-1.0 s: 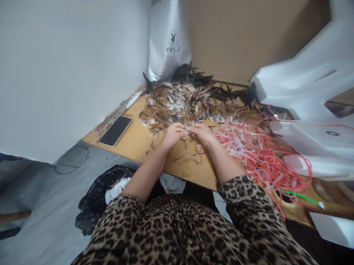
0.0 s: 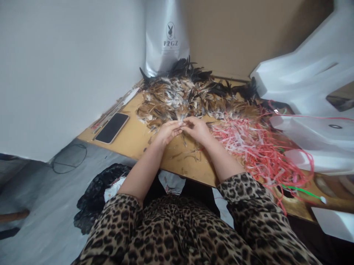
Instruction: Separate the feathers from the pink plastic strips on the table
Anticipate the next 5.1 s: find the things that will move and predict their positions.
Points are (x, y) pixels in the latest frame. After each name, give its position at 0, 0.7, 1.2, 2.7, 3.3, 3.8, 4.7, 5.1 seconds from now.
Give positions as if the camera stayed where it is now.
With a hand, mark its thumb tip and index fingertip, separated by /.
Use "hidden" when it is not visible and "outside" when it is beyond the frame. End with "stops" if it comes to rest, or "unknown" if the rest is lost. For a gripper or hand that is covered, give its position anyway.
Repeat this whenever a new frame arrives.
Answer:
small bunch of brown feathers: (180, 116) (175, 117) (175, 116) (178, 117) (171, 115) (182, 120) stops
left hand: (182, 124)/(183, 123) (179, 121)/(179, 121) (179, 120)/(179, 120) (182, 121)/(181, 122) (175, 118)/(175, 118) (185, 127)/(186, 126) (182, 124)/(184, 123) (185, 125)/(185, 124)
right hand: (183, 128)/(182, 123) (186, 143)/(189, 143) (190, 133)/(192, 135) (186, 124)/(185, 124) (186, 125)/(185, 126) (189, 117)/(189, 118) (187, 122)/(188, 123) (187, 122)/(187, 123)

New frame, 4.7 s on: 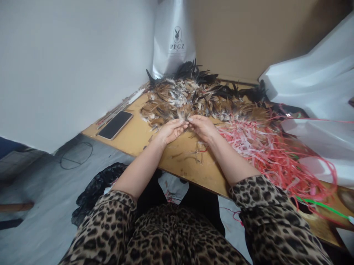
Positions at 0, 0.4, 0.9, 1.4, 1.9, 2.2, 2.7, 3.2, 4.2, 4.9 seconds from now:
small bunch of brown feathers: (182, 116) (183, 116) (177, 114) (175, 113) (176, 114) (179, 114) (184, 115) (190, 121) (183, 117) (184, 117)
left hand: (184, 123)/(185, 121) (186, 123)/(187, 123) (182, 119)/(182, 119) (179, 117)/(179, 118) (179, 118)/(179, 118) (183, 121)/(183, 121) (188, 123)/(186, 124) (192, 128)/(190, 129) (186, 124)/(188, 123) (188, 125)/(188, 125)
right hand: (189, 119)/(189, 121) (188, 119)/(189, 121) (188, 125)/(187, 125) (179, 137)/(179, 137) (193, 113)/(193, 115) (193, 115)/(193, 116) (198, 117)/(198, 123) (196, 130)/(203, 135) (187, 119)/(189, 121) (186, 120)/(188, 122)

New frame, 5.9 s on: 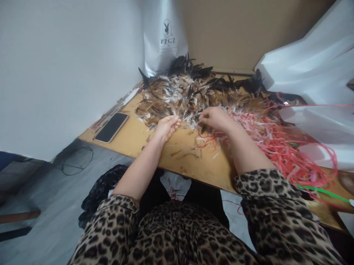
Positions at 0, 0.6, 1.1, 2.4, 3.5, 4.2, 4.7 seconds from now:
pink plastic strip: hidden hidden hidden hidden (202, 142) (202, 142) (196, 138)
right hand: (202, 120)/(201, 121) (203, 111)/(202, 112) (188, 119)/(188, 120) (184, 116)/(186, 117) (199, 115)/(199, 116) (200, 124)/(200, 126) (188, 119)/(189, 120)

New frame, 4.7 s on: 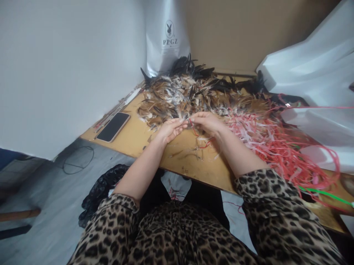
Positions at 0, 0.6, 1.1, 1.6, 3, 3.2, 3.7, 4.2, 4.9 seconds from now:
small bunch of brown feathers: (181, 115) (182, 114) (181, 113) (183, 115) (175, 111) (177, 112) (178, 113) (177, 111) (180, 113)
pink plastic strip: (197, 138) (195, 137) (195, 137) (195, 137) (193, 133) stops
brown and white feather: hidden hidden hidden hidden (194, 114) (192, 114) (186, 120) (186, 117) (188, 115)
left hand: (184, 121)/(185, 121) (185, 121)/(185, 121) (184, 120)/(183, 120) (187, 123)/(187, 123) (179, 117)/(179, 117) (181, 119)/(181, 119) (182, 120)/(182, 119) (180, 118)/(180, 117) (184, 121)/(183, 121)
right hand: (190, 120)/(190, 120) (186, 120)/(187, 121) (186, 118)/(187, 121) (185, 118)/(190, 121) (197, 116)/(198, 118) (195, 116)/(198, 116) (187, 127)/(190, 127) (191, 119)/(189, 120) (194, 115)/(192, 114)

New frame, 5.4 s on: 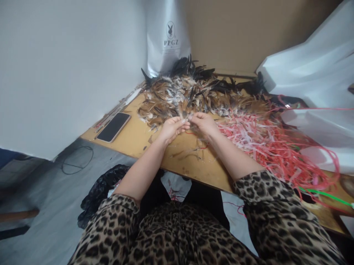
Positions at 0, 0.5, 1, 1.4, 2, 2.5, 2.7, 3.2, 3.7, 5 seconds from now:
right hand: (187, 116)/(192, 120) (187, 117)/(190, 121) (195, 126)/(195, 127) (196, 127)/(196, 129) (189, 117)/(190, 118) (190, 116)/(192, 116) (191, 115)/(193, 115) (189, 116)/(191, 117) (185, 120)/(186, 120) (186, 118)/(191, 122)

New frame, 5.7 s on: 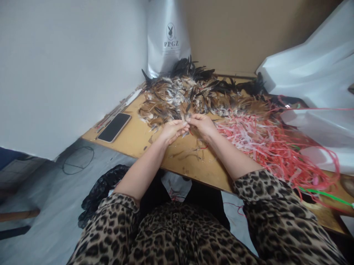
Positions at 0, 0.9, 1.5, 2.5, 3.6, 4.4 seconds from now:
pink plastic strip: hidden (193, 134) (198, 136) hidden (192, 131) (199, 141)
left hand: (188, 124)/(188, 124) (182, 120)/(182, 120) (190, 126)/(189, 127) (186, 121)/(186, 121) (181, 119)/(182, 120) (186, 124)/(187, 124)
right hand: (186, 119)/(189, 122) (192, 128)/(192, 130) (196, 127)/(197, 129) (186, 117)/(192, 121) (196, 128)/(197, 130) (189, 117)/(191, 119)

